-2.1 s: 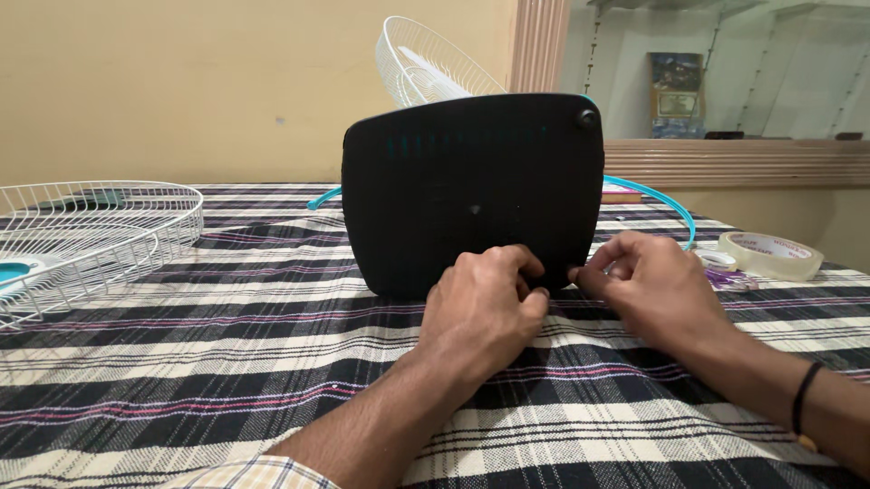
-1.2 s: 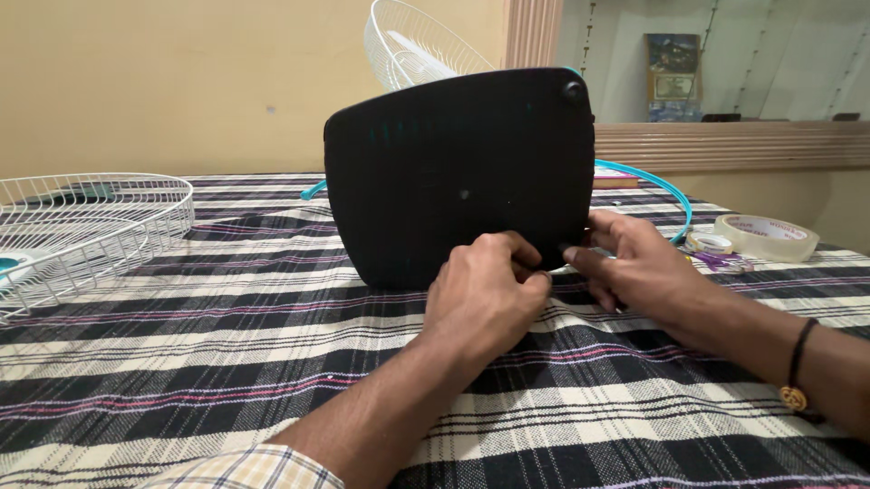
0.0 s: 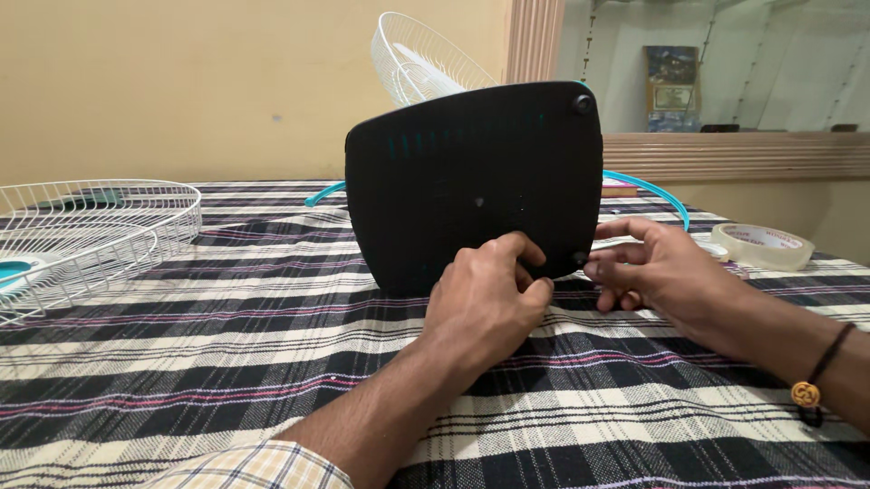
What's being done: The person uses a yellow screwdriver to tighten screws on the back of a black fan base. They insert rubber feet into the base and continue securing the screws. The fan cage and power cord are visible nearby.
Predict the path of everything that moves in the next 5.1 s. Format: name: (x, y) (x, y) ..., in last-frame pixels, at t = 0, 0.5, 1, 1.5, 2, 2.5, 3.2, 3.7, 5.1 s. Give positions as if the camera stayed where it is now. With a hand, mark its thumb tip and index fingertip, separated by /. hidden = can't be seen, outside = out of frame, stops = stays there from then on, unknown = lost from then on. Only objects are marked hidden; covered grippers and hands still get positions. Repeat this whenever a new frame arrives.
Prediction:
yellow screwdriver: hidden (655, 278) (684, 266) (709, 256) (740, 250) (717, 218) (626, 234) (616, 240) (647, 287)
left hand: (541, 288)/(531, 265) (564, 286)/(558, 264) (685, 282)/(687, 276) (666, 270)/(674, 253) (710, 249)/(712, 222) (612, 265)/(603, 235) (546, 271)/(538, 224) (582, 273)/(563, 129) (581, 276)/(558, 142)
right hand: (589, 255)/(585, 241) (703, 226)/(699, 217) (732, 243)/(724, 238) (734, 255)/(726, 242) (714, 268)/(695, 247) (686, 256)/(688, 254) (593, 270)/(586, 264) (590, 258)/(589, 279) (663, 286)/(634, 278)

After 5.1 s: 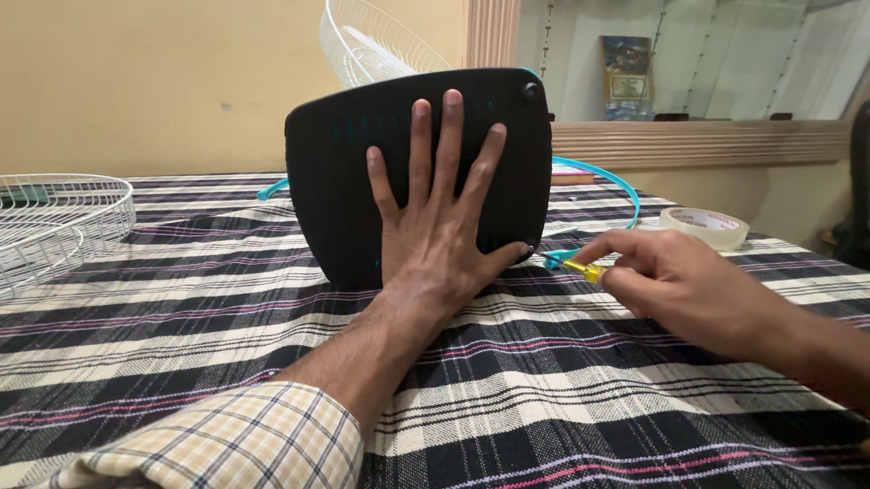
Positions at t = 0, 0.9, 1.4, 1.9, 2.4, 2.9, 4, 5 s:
yellow screwdriver: (590, 273) (579, 277) (557, 267) (564, 264) (574, 272) (598, 267) (581, 264) (580, 271)
right hand: (604, 271)/(579, 265) (588, 268)/(564, 263) (560, 270)/(567, 268) (552, 266)/(565, 268) (569, 254)/(558, 270) (589, 242)/(583, 264) (569, 275)/(570, 259) (572, 251)/(566, 266)

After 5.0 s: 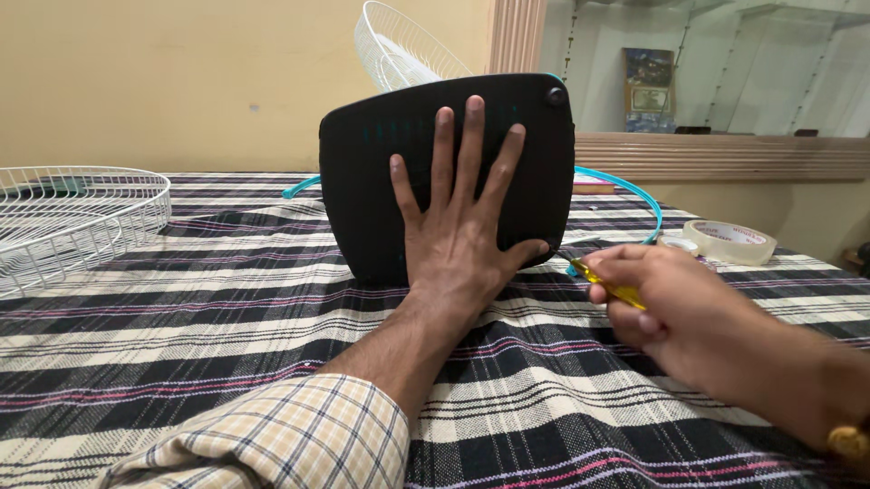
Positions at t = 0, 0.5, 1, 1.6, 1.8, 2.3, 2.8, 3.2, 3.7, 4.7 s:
yellow screwdriver: (602, 280) (631, 278) (625, 266) (612, 271) (580, 263) (608, 275) (620, 268) (612, 267) (611, 264) (605, 267)
left hand: (547, 259)/(518, 129) (553, 259)/(513, 130) (553, 257)/(511, 130) (553, 258)/(516, 130) (551, 256)/(514, 129) (536, 243)/(504, 126) (537, 237)/(494, 122) stops
right hand: (595, 260)/(588, 275) (623, 255)/(612, 278) (605, 277)/(604, 264) (593, 273)/(595, 264) (589, 270)/(594, 275) (614, 266)/(599, 272) (596, 276)/(599, 262) (589, 275)/(592, 262) (596, 273)/(597, 260) (582, 272)/(591, 263)

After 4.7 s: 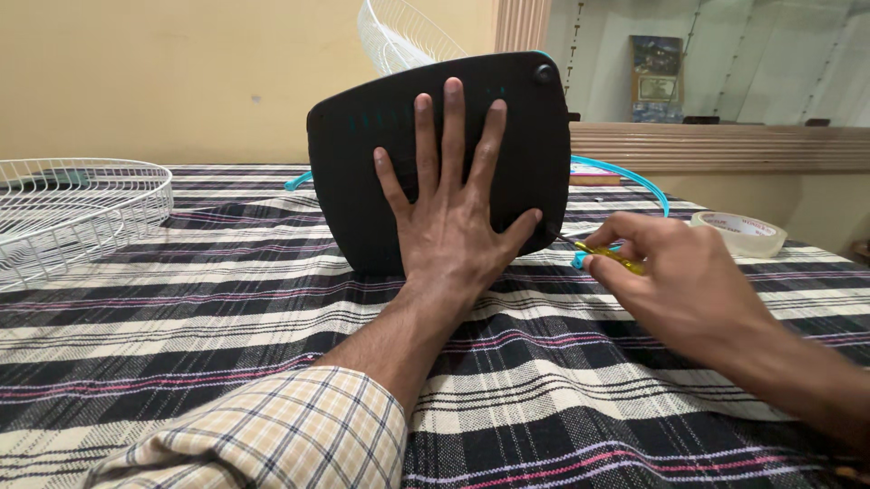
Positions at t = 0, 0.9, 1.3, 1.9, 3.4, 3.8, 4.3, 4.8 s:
yellow screwdriver: (609, 255) (601, 250) (610, 257) (602, 255) (575, 255) (576, 254) (567, 255) (566, 256)
left hand: (539, 227)/(497, 110) (536, 222)/(495, 106) (535, 222)/(493, 107) (498, 159)/(440, 53) (490, 141)/(424, 104) (492, 138)/(424, 104) (492, 143)/(424, 107) (489, 144)/(420, 110)
right hand: (585, 260)/(594, 251) (610, 261)/(611, 268) (598, 268)/(598, 254) (590, 265)/(593, 256) (584, 264)/(573, 250) (581, 262)/(573, 250) (572, 253)/(563, 263) (594, 266)/(586, 260)

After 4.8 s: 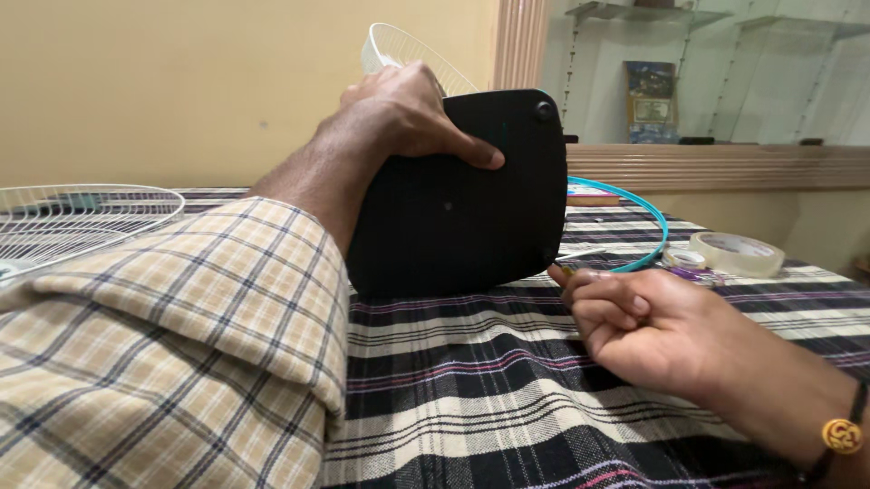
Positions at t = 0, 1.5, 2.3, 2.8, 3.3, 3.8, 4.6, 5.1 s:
yellow screwdriver: (571, 274) (609, 278) (573, 271) (585, 275) (593, 272) (599, 277) (572, 275) (574, 272)
right hand: (599, 285)/(591, 279) (593, 281)/(597, 275) (580, 273)/(585, 289) (608, 273)/(614, 275) (591, 281)/(603, 280) (585, 284)/(599, 282) (575, 278)/(583, 288) (597, 273)/(607, 272)

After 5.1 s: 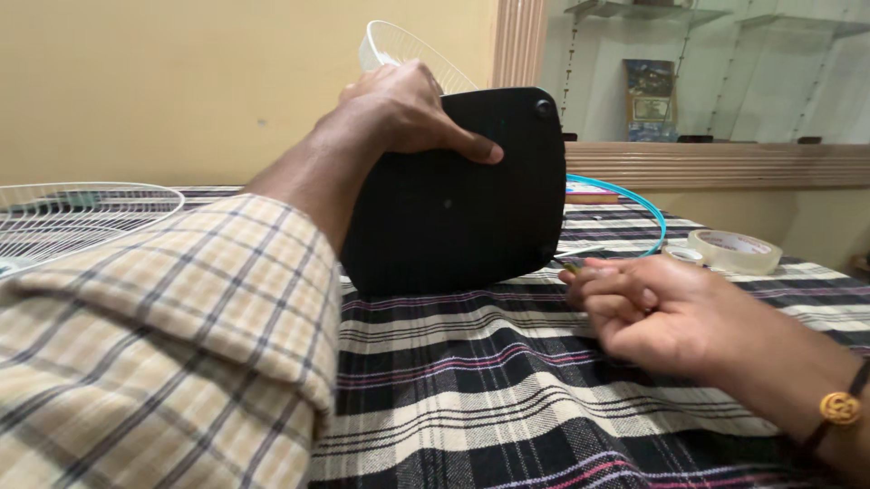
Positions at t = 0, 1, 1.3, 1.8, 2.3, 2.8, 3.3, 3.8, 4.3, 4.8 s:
yellow screwdriver: (574, 269) (609, 266) (610, 269) (608, 268) (576, 270) (586, 275) (628, 274) (610, 265) (611, 268) (597, 269)
right hand: (597, 269)/(607, 268) (590, 277)/(599, 267) (591, 281)/(594, 270) (596, 281)/(596, 273) (594, 291)/(580, 265) (607, 271)/(602, 281) (611, 255)/(609, 277) (585, 272)/(593, 262) (588, 277)/(587, 263) (587, 280)/(579, 263)

